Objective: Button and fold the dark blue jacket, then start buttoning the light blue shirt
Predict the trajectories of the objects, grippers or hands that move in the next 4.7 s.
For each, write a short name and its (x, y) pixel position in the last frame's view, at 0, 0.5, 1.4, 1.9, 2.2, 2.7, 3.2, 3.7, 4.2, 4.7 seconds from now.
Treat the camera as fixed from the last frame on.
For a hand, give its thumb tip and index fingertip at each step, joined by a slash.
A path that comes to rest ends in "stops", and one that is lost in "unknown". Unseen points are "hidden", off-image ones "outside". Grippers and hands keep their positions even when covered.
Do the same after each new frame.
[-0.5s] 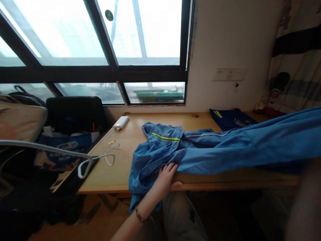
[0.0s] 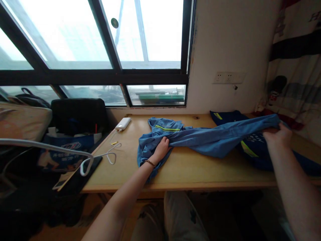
light blue shirt with yellow stripes: (183, 139) (191, 157) (184, 169) (181, 165) (179, 165) stops
left hand: (172, 147)/(171, 143) (164, 163)/(168, 164) (179, 163)/(182, 161) (175, 137)/(174, 133) (174, 140)/(174, 141) (176, 147)/(175, 148) (177, 144)/(174, 144) (177, 145)/(174, 145) (177, 144)/(175, 145) (174, 145)/(171, 142)

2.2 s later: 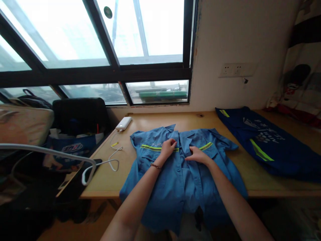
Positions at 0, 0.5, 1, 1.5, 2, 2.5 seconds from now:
left hand: (176, 143)/(176, 143) (179, 150)/(177, 151) (179, 147)/(176, 147) (179, 148)/(176, 148) (180, 147)/(178, 148) (177, 148)/(173, 145)
right hand: (185, 160)/(185, 154) (185, 146)/(186, 147) (179, 147)/(180, 149) (180, 147)/(179, 148) (180, 148)/(180, 148) (178, 148)/(179, 147)

